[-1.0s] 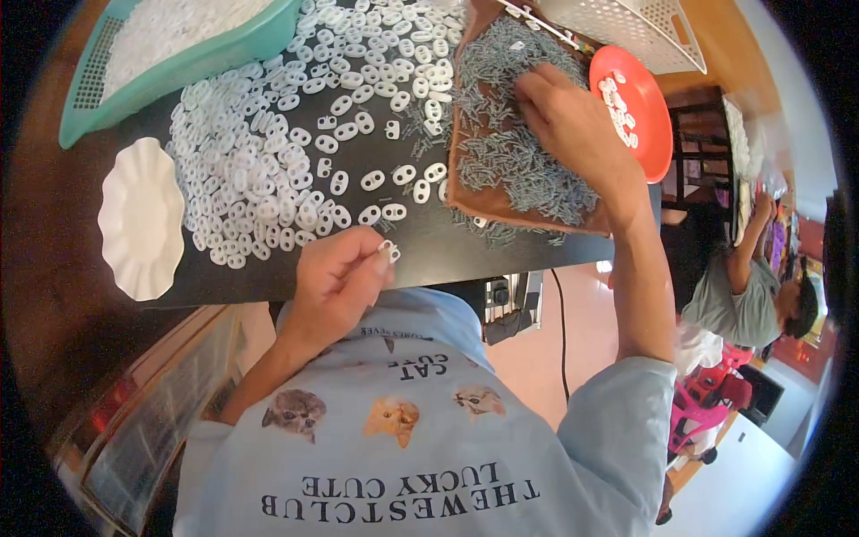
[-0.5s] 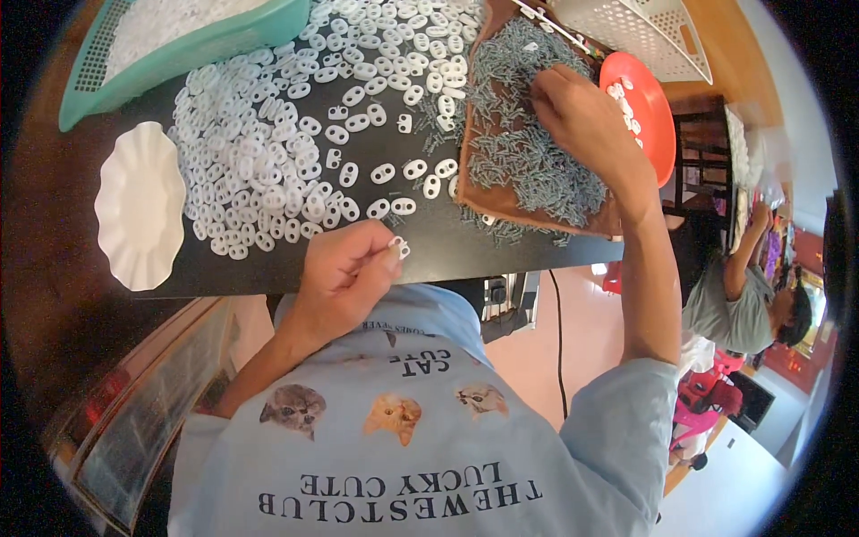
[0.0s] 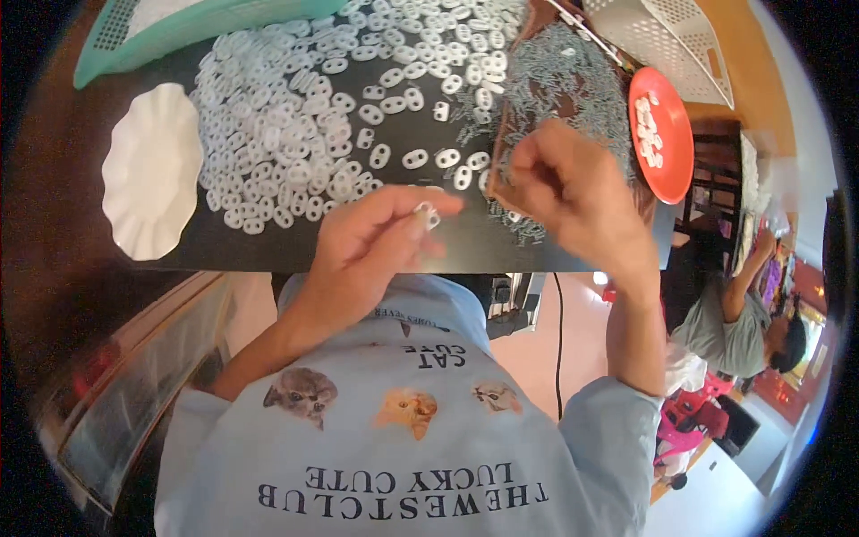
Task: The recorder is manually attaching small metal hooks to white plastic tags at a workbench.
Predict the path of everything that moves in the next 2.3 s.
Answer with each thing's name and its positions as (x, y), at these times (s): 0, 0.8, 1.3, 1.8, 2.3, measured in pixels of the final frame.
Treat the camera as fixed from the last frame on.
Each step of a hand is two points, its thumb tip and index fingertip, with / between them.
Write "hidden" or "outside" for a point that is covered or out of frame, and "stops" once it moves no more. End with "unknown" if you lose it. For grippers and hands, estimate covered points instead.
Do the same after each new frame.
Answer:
white plastic tag: (427, 215) (416, 193) (410, 188) (403, 183) (398, 187)
left hand: (421, 222)/(444, 215) (401, 192)/(421, 196) (390, 187)/(414, 194) (378, 185)/(399, 184) (380, 182)/(406, 194)
right hand: (530, 169)/(535, 164) (469, 206)/(448, 187) (475, 215)/(447, 189) (452, 198)/(435, 181) (447, 182)/(439, 171)

